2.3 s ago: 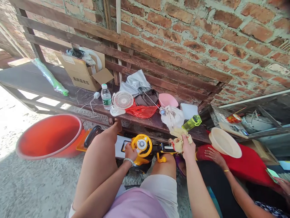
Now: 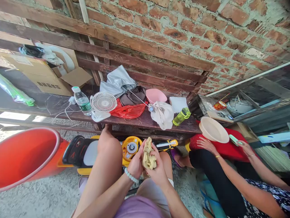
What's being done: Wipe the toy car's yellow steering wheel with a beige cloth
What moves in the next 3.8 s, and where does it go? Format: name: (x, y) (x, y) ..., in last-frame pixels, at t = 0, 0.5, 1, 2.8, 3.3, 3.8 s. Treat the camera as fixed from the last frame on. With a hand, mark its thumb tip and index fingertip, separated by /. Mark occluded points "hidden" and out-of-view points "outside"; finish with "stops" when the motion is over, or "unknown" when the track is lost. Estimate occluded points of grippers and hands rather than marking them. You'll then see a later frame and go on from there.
beige cloth: (149, 156) (161, 147) hidden (149, 132) (150, 139) hidden
left hand: (143, 147)/(146, 140) (134, 169)/(139, 156) (130, 168)/(137, 155) (131, 165)/(135, 153) (132, 160)/(133, 148) (131, 159)/(133, 148)
right hand: (144, 165)/(147, 157) (164, 151)/(159, 144) unknown

